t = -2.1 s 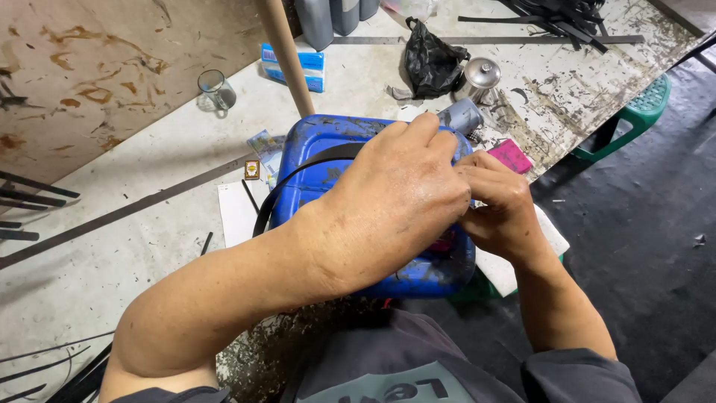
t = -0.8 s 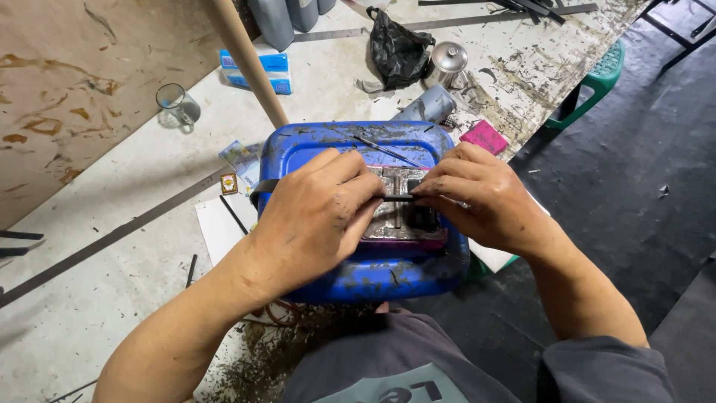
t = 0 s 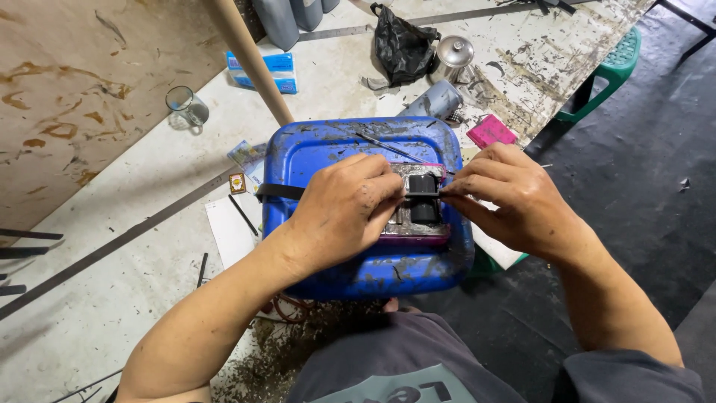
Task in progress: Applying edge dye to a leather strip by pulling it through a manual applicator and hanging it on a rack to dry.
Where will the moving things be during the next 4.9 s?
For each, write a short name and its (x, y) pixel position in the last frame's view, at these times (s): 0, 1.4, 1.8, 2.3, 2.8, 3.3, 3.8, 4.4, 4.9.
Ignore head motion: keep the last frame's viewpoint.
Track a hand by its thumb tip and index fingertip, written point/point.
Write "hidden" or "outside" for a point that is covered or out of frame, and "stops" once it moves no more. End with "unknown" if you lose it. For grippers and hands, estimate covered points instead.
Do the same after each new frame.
black leather strip: (272, 191) (274, 198) (276, 206) (278, 208) (282, 208) (286, 209) (290, 209) (299, 207) (300, 209)
left hand: (399, 198)/(390, 200) (418, 202)/(408, 206) (416, 202)/(408, 207) (420, 201)/(406, 209) stops
right hand: (441, 198)/(448, 194) (436, 198)/(442, 198) (472, 194)/(473, 199) (445, 195)/(450, 199) (447, 200)/(449, 201) (458, 200)/(465, 205) (425, 201)/(429, 198) (481, 198)/(489, 204) (436, 201)/(438, 202)

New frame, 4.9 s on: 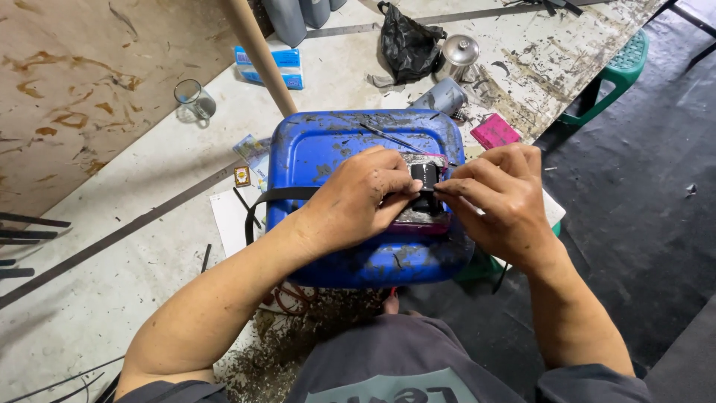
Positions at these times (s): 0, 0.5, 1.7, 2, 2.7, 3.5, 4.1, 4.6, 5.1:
black leather strip: (304, 193) (432, 189) (427, 192) (436, 193) (439, 193) (443, 194) (429, 195) (425, 194) (450, 198)
right hand: (438, 187)/(440, 189) (467, 189)/(471, 188) (438, 189)/(443, 191) (470, 192)/(478, 198) (467, 192)/(478, 197) (472, 195)/(479, 200) (440, 196)/(445, 195) (433, 199)/(436, 192) (481, 200)/(488, 203)

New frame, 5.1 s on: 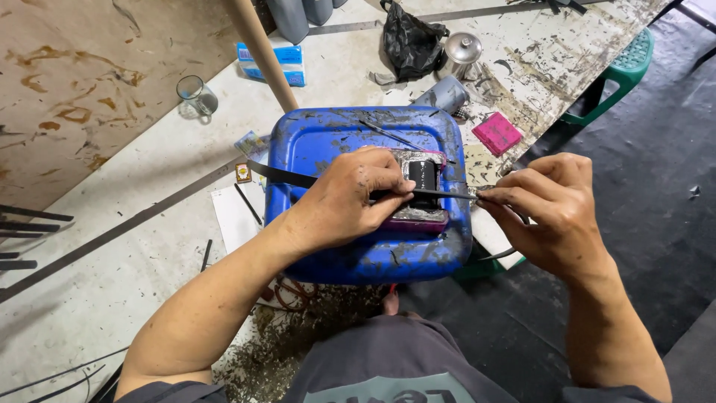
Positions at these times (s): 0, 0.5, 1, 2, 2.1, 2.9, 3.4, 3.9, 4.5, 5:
black leather strip: (447, 195) (428, 193) (423, 192) (427, 193) (445, 195) (449, 197) (422, 191) (423, 193) (443, 194) (429, 195)
right hand: (479, 197)/(485, 200) (437, 194)/(445, 193) (435, 196)/(437, 190) (439, 194)/(449, 195) (469, 194)/(479, 199) (479, 197)/(492, 204) (434, 194)/(438, 193) (434, 198)/(438, 187) (466, 195)/(473, 194) (440, 196)/(447, 197)

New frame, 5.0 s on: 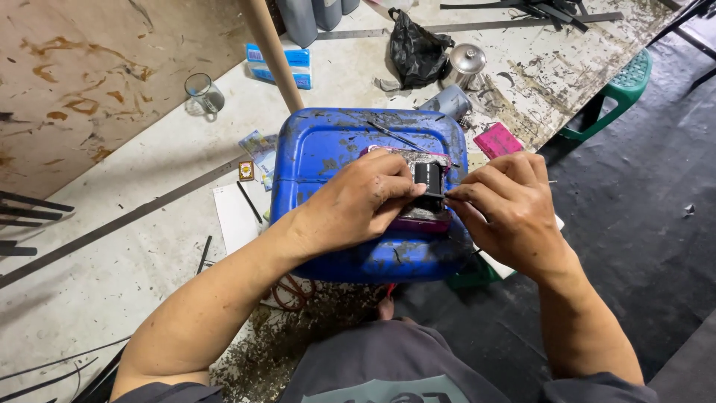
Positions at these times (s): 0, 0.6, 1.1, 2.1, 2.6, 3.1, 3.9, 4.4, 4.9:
black leather strip: (435, 195) (452, 199) (466, 202) (476, 197) (476, 198) (473, 199) (508, 205) (459, 233) (456, 248)
left hand: (418, 196)/(415, 202) (419, 199)/(435, 202) (439, 206)/(429, 203) (430, 191)/(443, 184) (443, 191)/(443, 180) (443, 195)/(447, 186) (477, 199)/(469, 196) (457, 236)/(445, 252) (451, 247)/(444, 265)
right hand: (446, 197)/(452, 198) (461, 195)/(473, 201) (480, 198)/(495, 205) (493, 193)/(525, 211) (490, 192)/(518, 213) (492, 191)/(515, 218) (528, 210)/(553, 248) (468, 257)/(478, 262) (465, 268)/(477, 279)

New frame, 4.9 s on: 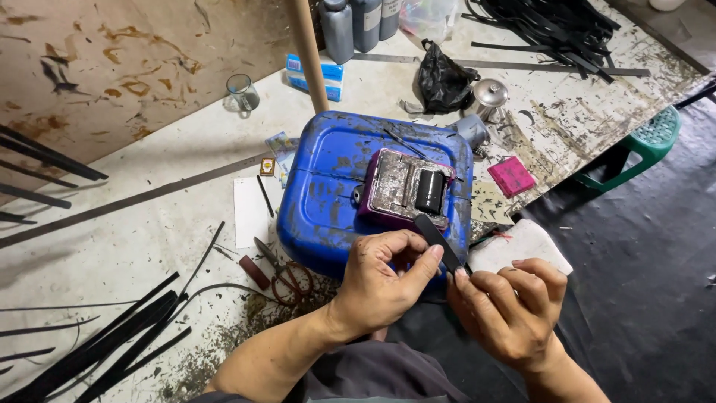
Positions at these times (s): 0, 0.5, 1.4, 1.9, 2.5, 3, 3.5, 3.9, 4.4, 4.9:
black leather strip: (445, 251) (419, 305) outside outside outside outside outside outside outside outside
left hand: (440, 248)/(432, 265) (415, 305)/(404, 329) outside outside outside outside outside outside stops
right hand: (452, 272)/(461, 283) (423, 325)/(435, 319) outside outside outside outside outside outside outside outside

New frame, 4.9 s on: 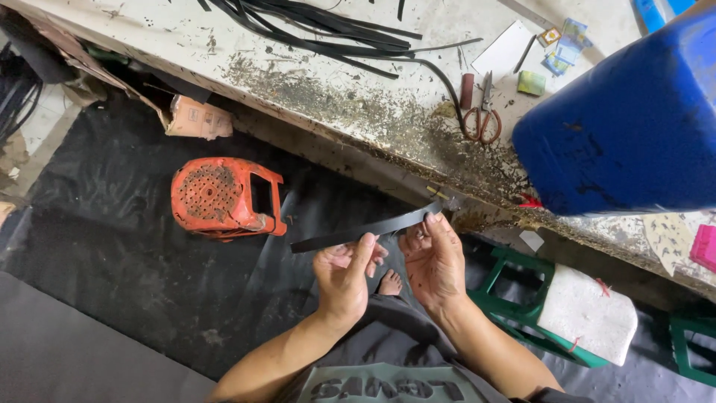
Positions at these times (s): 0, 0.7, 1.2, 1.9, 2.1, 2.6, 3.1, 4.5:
black leather strip: (386, 225) (393, 228) (400, 227) (400, 230) (396, 233) (401, 228) (403, 223) (435, 210)
left hand: (372, 238)/(378, 243) (383, 239)/(385, 244) (390, 242)/(393, 246) (379, 240)/(382, 255) (389, 242)/(391, 258) (379, 241)/(385, 243) (381, 232)/(390, 248) (377, 223)/(381, 225)
right hand: (429, 217)/(425, 224) (429, 220)/(427, 231) (424, 224)/(420, 231) (434, 224)/(429, 231) (415, 228)/(411, 235) (430, 221)/(427, 229) (428, 224)/(423, 230) (452, 213)/(450, 220)

